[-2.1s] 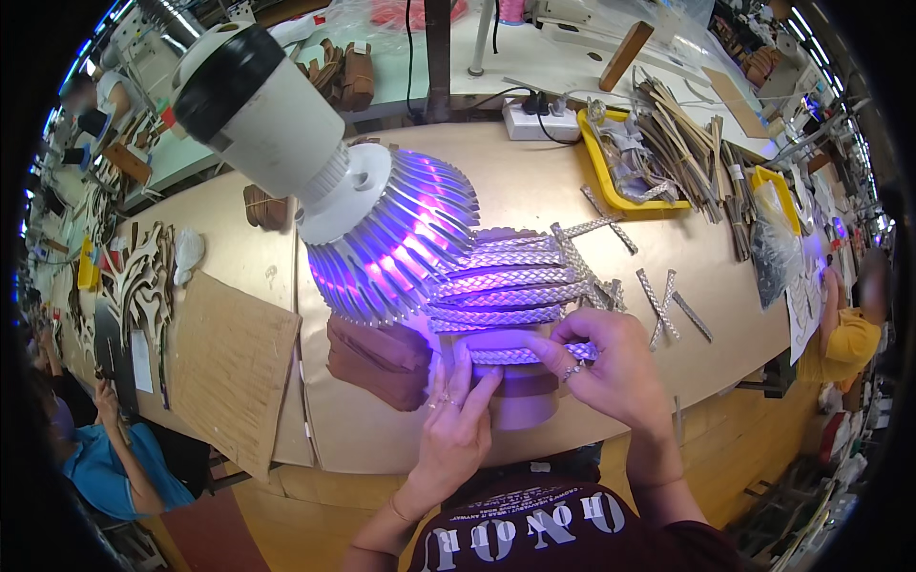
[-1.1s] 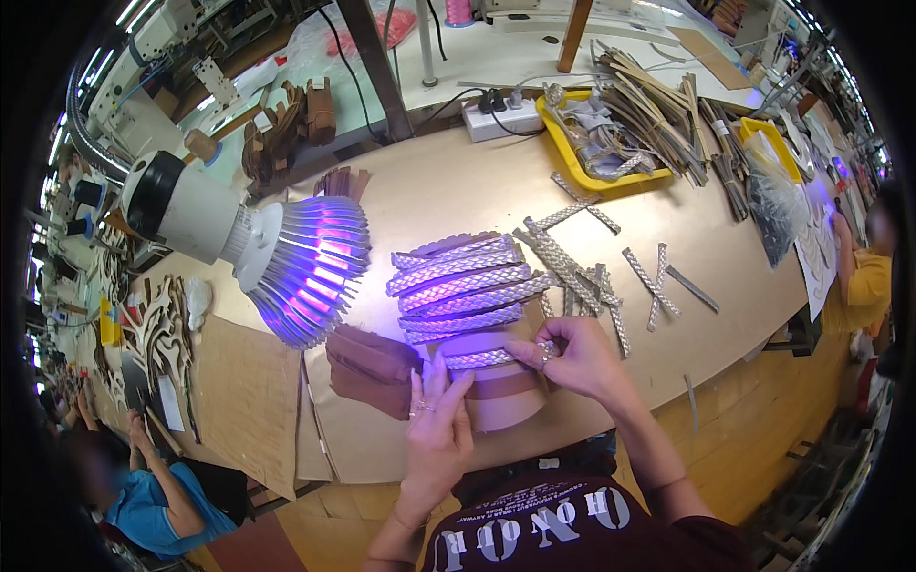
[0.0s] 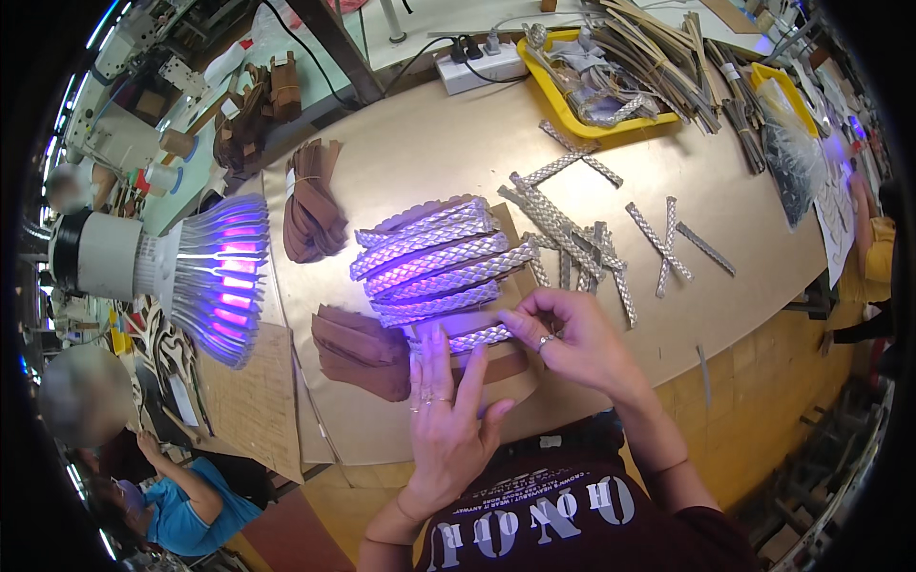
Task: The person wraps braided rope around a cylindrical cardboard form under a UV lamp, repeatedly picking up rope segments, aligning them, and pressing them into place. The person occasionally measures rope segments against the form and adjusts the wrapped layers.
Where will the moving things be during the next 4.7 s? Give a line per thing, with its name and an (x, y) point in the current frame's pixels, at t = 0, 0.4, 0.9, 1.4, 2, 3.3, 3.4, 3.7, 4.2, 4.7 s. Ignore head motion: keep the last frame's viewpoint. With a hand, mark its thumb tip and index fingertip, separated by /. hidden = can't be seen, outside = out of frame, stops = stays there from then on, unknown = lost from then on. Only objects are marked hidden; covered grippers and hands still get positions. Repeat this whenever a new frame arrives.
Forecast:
silver braided strip: (482, 336) (471, 342) (441, 289) hidden hidden hidden hidden hidden hidden hidden
silver braided strip: (706, 247) (706, 247) (706, 247) (706, 247) (706, 247) (578, 335) (562, 347) (509, 387) (488, 409) (513, 382)
brown backing strip: (499, 368) (499, 368) (499, 368) (469, 371) (480, 346) stops
left hand: (513, 396)/(480, 342) (515, 414)/(463, 354) (412, 425)/(376, 393) (437, 374)/(425, 370) (398, 376)/(380, 356) (554, 433)/(555, 374) (531, 420)/(525, 360) (487, 380)/(474, 328) (432, 405)/(417, 374) (437, 399)/(423, 356)
right hand: (506, 321)/(518, 330) (497, 322)/(513, 327) (513, 262)/(530, 269) (500, 373)/(519, 350) (645, 278)/(655, 267) (598, 392)/(630, 359) (590, 410)/(616, 368) (564, 439)/(568, 389) (570, 420)/(558, 378) (602, 377)/(588, 358)

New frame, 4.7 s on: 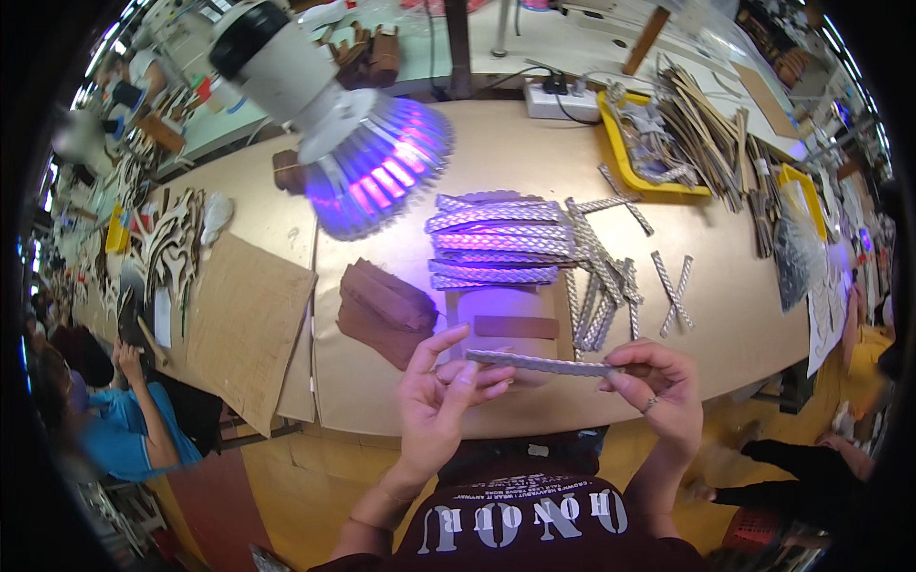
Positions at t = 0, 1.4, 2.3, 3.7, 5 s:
silver braided strip: (541, 365) (520, 354) (518, 337) (517, 332) (545, 331)
left hand: (469, 365)/(461, 325) (507, 376)/(506, 334) (490, 344)/(482, 319) (476, 340)/(461, 305) (480, 372)/(504, 342)
right hand: (617, 378)/(609, 358) (541, 366)/(544, 339) (527, 340)/(532, 330) (509, 330)/(519, 322) (548, 324)/(582, 330)

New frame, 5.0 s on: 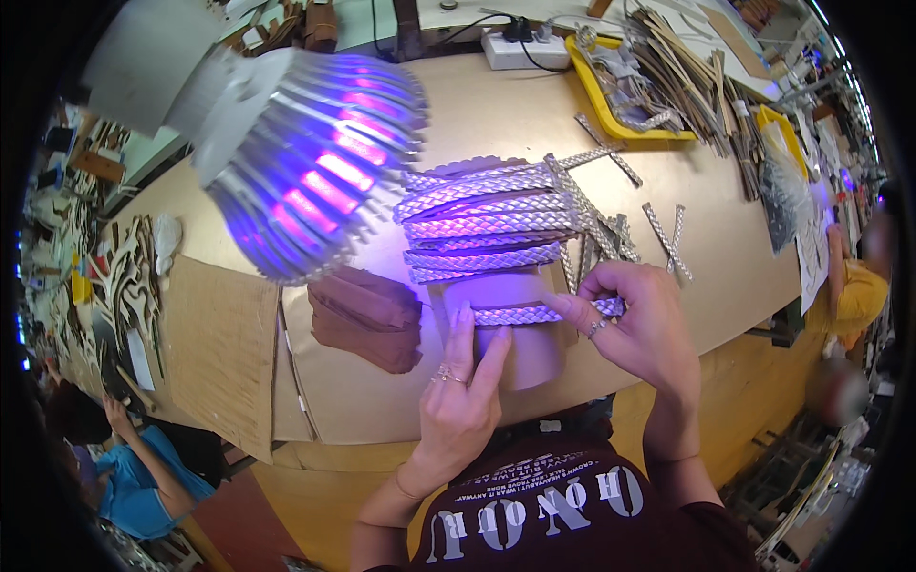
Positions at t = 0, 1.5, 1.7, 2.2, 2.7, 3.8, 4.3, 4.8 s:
silver braided strip: (547, 312) (536, 345) (508, 342) (532, 326) (527, 326) (517, 332) (525, 322) (493, 280)
left hand: (479, 364)/(501, 330) (498, 380)/(499, 343) (511, 384)/(505, 344) (519, 378)/(511, 338) (501, 381)/(502, 339) (511, 398)/(506, 355) (528, 374)/(501, 327) (387, 341)/(379, 323)
right hand: (551, 306)/(587, 305) (529, 347)/(557, 348) (504, 342)/(532, 342) (554, 321)/(578, 330) (539, 324)/(561, 336) (546, 336)/(551, 339) (556, 314)/(552, 315) (589, 309)/(606, 329)

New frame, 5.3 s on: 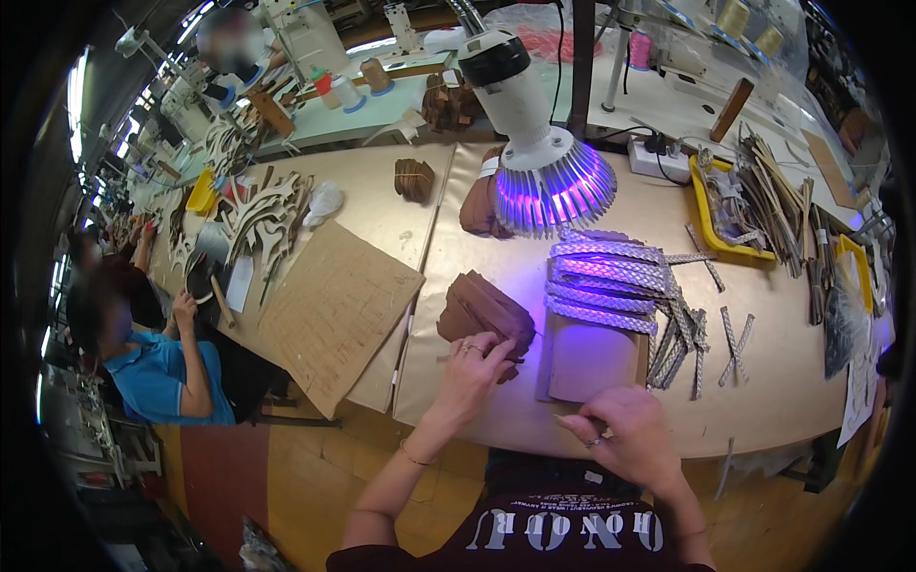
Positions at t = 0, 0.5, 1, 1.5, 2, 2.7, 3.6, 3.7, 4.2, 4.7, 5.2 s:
silver braided strip: (737, 350) (737, 350) (737, 350) (725, 349) (738, 379) (749, 305) (699, 290) (690, 302) (666, 304) (673, 269) (651, 289)
brown backing strip: hidden (527, 421) (589, 366) (600, 368) stops
left hand: (508, 365)/(510, 347) (520, 419)/(507, 416) (548, 358)/(531, 335) (555, 423)/(553, 421) (691, 426)/(707, 381) (566, 446)/(572, 433) (577, 440)/(579, 433) (582, 438)/(583, 432) (589, 439)/(587, 430) (589, 443)/(591, 434) (587, 452)/(592, 445)
right hand: (566, 425)/(585, 422) (533, 447)/(532, 384) (620, 369)/(628, 347) (733, 341)/(740, 350) (747, 365)/(741, 374) (747, 313)/(762, 302) (690, 319)/(704, 299) (684, 328)/(701, 310) (646, 333)/(662, 319) (684, 263)/(687, 247) (660, 279)/(661, 254)

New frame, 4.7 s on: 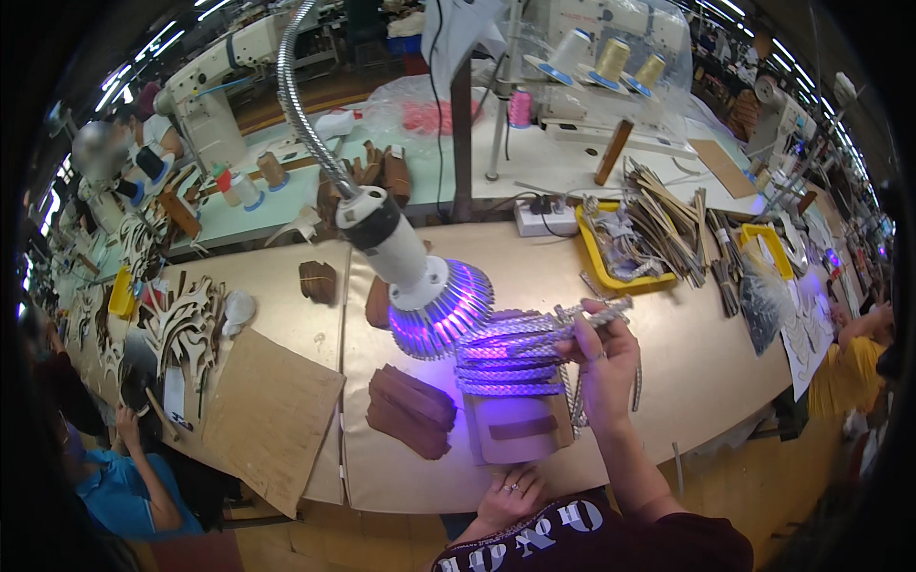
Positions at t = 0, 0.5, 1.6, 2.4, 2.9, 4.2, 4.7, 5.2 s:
silver braided strip: (570, 329) (555, 354) (454, 375) (535, 448) (517, 436) (511, 433) (510, 432) (543, 433)
left hand: (538, 486)/(536, 478) (539, 494)/(540, 488) (440, 464)/(441, 460) (513, 444)/(501, 429) (501, 451)/(482, 426) (488, 451)/(473, 422) (496, 459)/(491, 439) (510, 470)/(522, 446)
right hand: (578, 324)/(579, 306) (557, 343)/(555, 319) (468, 361)/(468, 363) (548, 451)/(541, 437) (527, 439)/(531, 420) (524, 438)/(535, 411) (520, 433)/(531, 408) (555, 437)/(578, 426)

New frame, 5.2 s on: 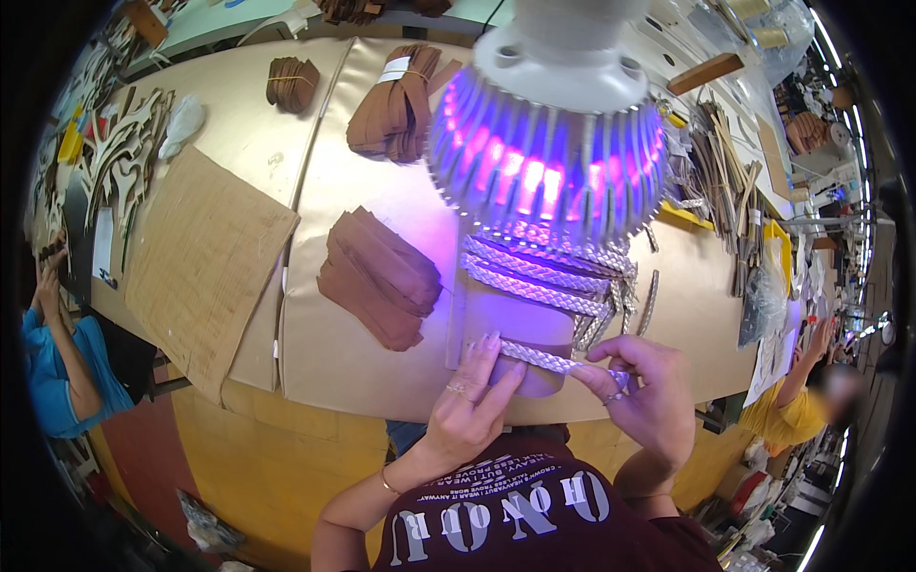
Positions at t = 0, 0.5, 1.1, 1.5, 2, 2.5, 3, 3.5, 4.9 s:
silver braided strip: (561, 365) (546, 356) (522, 346) (511, 337) (507, 342) (498, 338) (564, 224) hidden hidden
left hand: (490, 386)/(518, 363) (482, 385)/(509, 362) (466, 386)/(492, 359) (531, 400)/(530, 358) (524, 396)/(518, 356) (514, 392)/(515, 354) (495, 449)/(508, 416) (487, 461)/(509, 444) (386, 360)/(395, 328)
right hand: (571, 372)/(599, 364) (574, 354)/(596, 364) (544, 341)/(559, 360) (544, 340)/(547, 358) (551, 359)/(543, 363) (549, 352)/(540, 355) (620, 254)/(606, 258) (505, 362)/(521, 353) (486, 396)/(476, 368)

